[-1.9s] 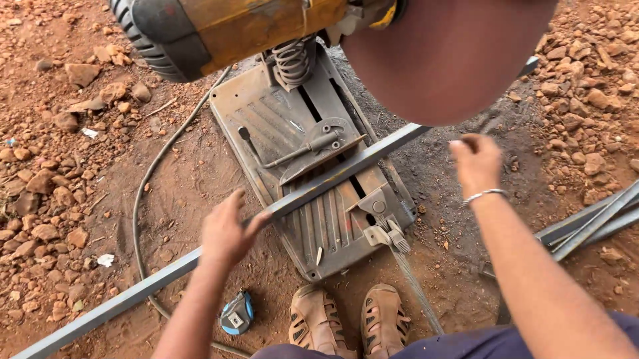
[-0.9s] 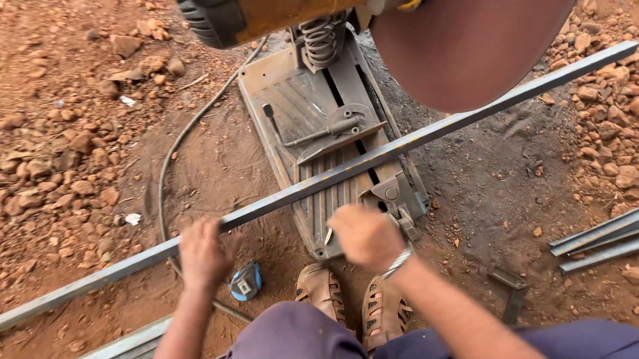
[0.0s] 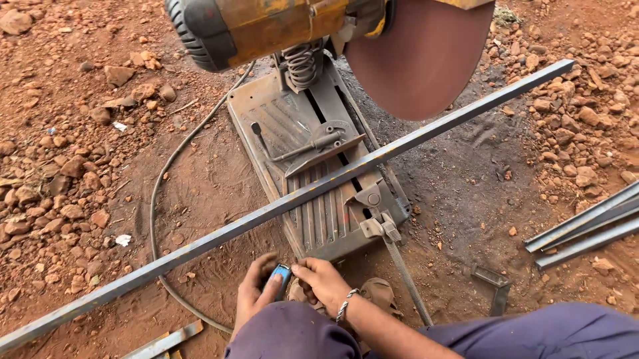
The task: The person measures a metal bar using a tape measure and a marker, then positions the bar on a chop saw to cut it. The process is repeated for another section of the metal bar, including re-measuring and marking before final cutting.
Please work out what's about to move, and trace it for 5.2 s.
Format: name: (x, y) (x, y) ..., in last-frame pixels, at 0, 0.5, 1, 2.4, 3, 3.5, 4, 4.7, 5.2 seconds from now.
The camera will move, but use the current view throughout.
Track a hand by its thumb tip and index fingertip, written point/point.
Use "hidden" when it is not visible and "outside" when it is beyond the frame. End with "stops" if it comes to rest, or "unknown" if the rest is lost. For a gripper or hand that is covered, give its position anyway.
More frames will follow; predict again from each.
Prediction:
long square metal bar: (275, 208) (275, 208) (275, 208) (324, 186) (284, 199) (261, 212) (244, 220) stops
blue tape measure: (280, 279) (275, 280) (249, 258) (254, 213) (245, 212) (251, 211) (255, 211) stops
white chalk marker: hidden hidden hidden hidden (358, 169) (312, 193) stops
left hand: (276, 281)/(273, 256) (280, 295)/(281, 253) (259, 264)/(261, 243) (266, 217)/(261, 198) (249, 213)/(247, 205) (248, 209)/(248, 209) stops
right hand: (297, 270)/(294, 274) (326, 243)/(330, 242) (424, 169)/(422, 178) (447, 116)/(443, 123) (362, 168)/(356, 161) (307, 191)/(308, 186) stops

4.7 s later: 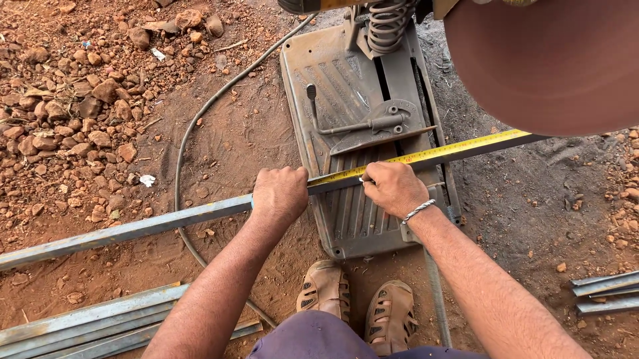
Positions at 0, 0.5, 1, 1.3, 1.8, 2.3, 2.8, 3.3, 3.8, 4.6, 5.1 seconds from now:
long square metal bar: (290, 193) (290, 194) (292, 194) (293, 193) (318, 189) (318, 189) (318, 189) (318, 189) (315, 176) (320, 165) (331, 165)
blue tape measure: (302, 184) (302, 185) (302, 185) (303, 185) (296, 222) (311, 285) (277, 279) (270, 264) stops
white chalk marker: (363, 179) (363, 179) (363, 180) (363, 181) (346, 206) (329, 232) (311, 258) (348, 234) stops
yellow chop saw: (434, 12) (434, 12) (434, 12) (434, 12) (434, 12) (434, 12) (434, 12) (434, 12) (434, 12) (434, 12) outside
left hand: (299, 185)/(294, 188) (298, 185)/(294, 189) (299, 186)/(294, 188) (298, 186)/(294, 189) (298, 236)/(301, 219) (315, 295)/(318, 266) (288, 285)/(284, 262) (215, 227)/(185, 207) (216, 208)/(181, 215) (328, 175)/(303, 166) (341, 174)/(309, 167)
right hand: (367, 181)/(370, 179) (367, 181)/(370, 179) (368, 181)/(369, 181) (367, 182)/(369, 181) (475, 150)/(480, 146) (529, 180)/(531, 180) (321, 265)/(321, 262) (456, 175)/(463, 167) (486, 143)/(500, 126) (502, 122)/(505, 110) (598, 50)/(619, 5)

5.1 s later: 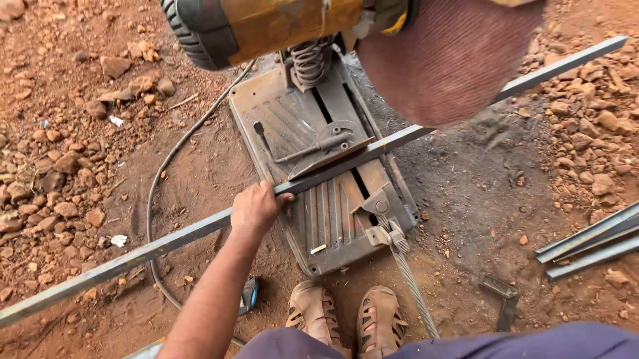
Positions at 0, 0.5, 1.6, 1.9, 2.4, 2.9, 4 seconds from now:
long square metal bar: (285, 189) (286, 195) (210, 232) (210, 231) (202, 228) (205, 228) (212, 229)
yellow chop saw: (349, 30) (337, 71) (371, 95) (370, 93) (369, 96) (370, 99) (385, 104)
left hand: (294, 196)/(266, 196) (300, 201)/(272, 199) (262, 173)/(266, 160) (257, 170)/(262, 156) (249, 179)/(258, 164) (250, 180)/(262, 167) (287, 191)/(276, 178)
right hand: (426, 58)/(431, 25) (306, 110)/(320, 49) (323, 184)/(338, 167) (325, 185)/(340, 169) (323, 190)/(343, 182) (320, 198)/(344, 183) (332, 205)/(361, 178)

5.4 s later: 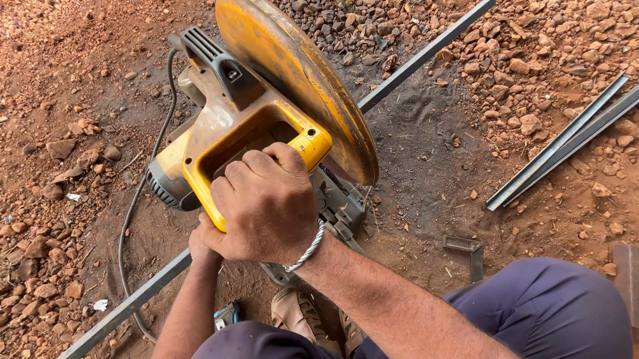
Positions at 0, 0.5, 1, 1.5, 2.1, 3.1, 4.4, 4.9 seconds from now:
long square metal bar: (172, 269) (171, 269) (172, 269) (173, 268) (173, 266) (166, 268) (163, 272) (156, 278)
yellow chop saw: (265, 112) (265, 111) (267, 113) (269, 112) (268, 114) (267, 117) (270, 125) (224, 59)
left hand: (221, 214)/(220, 217) (227, 218)/(216, 220) (227, 223)/(213, 223) (228, 226)/(220, 228) (228, 226)/(221, 226) (231, 225)/(225, 217) (238, 222)/(225, 225) (247, 222)/(223, 228)
right hand: (206, 213)/(231, 200) (205, 215)/(232, 199) (207, 215)/(235, 199) (211, 211)/(238, 202) (212, 211)/(238, 204) (206, 216)/(233, 200) (218, 224)/(243, 211) (67, 108)/(87, 44)

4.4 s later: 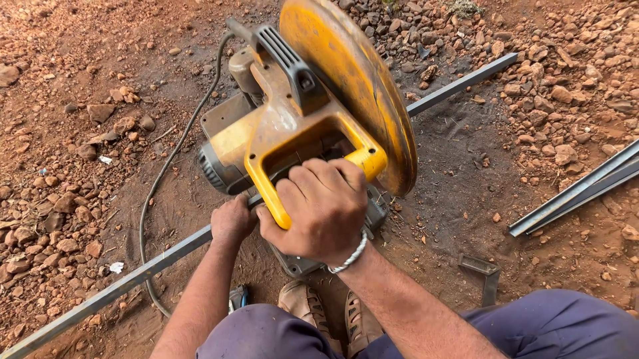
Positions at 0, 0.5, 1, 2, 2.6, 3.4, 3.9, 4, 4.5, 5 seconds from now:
long square metal bar: (190, 243) (181, 249) (168, 252) (254, 192) (277, 191) (285, 206) stops
blue tape measure: (239, 298) (239, 298) (239, 298) (239, 298) (239, 298) (243, 310) (268, 306) (269, 306) (254, 315) (210, 292)
white chalk marker: hidden (302, 253) (302, 253) (302, 253) (302, 253) (316, 276) (296, 297) (297, 294) hidden hidden
yellow chop saw: (315, 115) (287, 42) (274, 46) stops
short metal bar piece: (463, 83) (463, 83) (463, 83) (569, 218) (597, 158) stops
left hand: (260, 206)/(246, 207) (269, 207)/(245, 210) (158, 275)/(138, 274) (277, 197)/(241, 179) (236, 235)/(208, 250) (237, 320)/(231, 296) (268, 303)/(258, 285) (270, 303)/(261, 282) (264, 322)/(256, 287) (226, 299)/(225, 276)
right hand: (263, 205)/(288, 197) (153, 69)/(180, 7) unknown

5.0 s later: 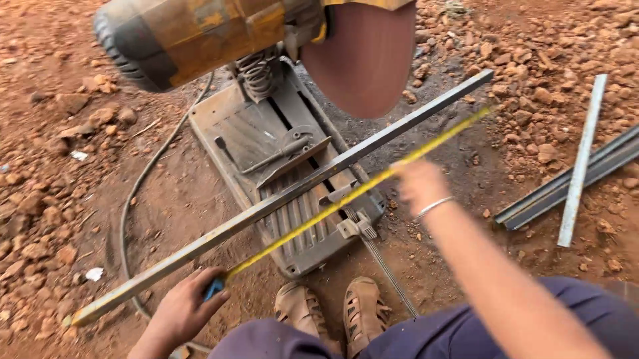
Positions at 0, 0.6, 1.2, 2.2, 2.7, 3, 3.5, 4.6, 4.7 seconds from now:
long square metal bar: (288, 195) (289, 182) (285, 180) (287, 180) (282, 185) (277, 190) (280, 181) (268, 186) (269, 186)
blue tape measure: (213, 288) (203, 241) (206, 237) (206, 234) (208, 230) (206, 234) (202, 236) (173, 261) (174, 260)
white chalk marker: hidden hidden hidden (274, 210) (272, 208) (281, 190) (271, 198) (259, 211) (260, 211)
left hand: (225, 297)/(223, 274) (211, 248)/(205, 234) (217, 243)/(209, 229) (212, 233)/(210, 235) (211, 234)/(208, 234) (211, 233)/(207, 239) (208, 237)/(207, 236) (215, 236)/(210, 241) (216, 237)/(210, 240)
right hand: (404, 163)/(401, 165) (385, 126)/(385, 135) (386, 127)/(387, 134) (276, 213)/(276, 206) (275, 208)/(273, 204) (283, 191)/(282, 188) (270, 202)/(270, 195) (262, 213)/(264, 210) (262, 214)/(265, 211)

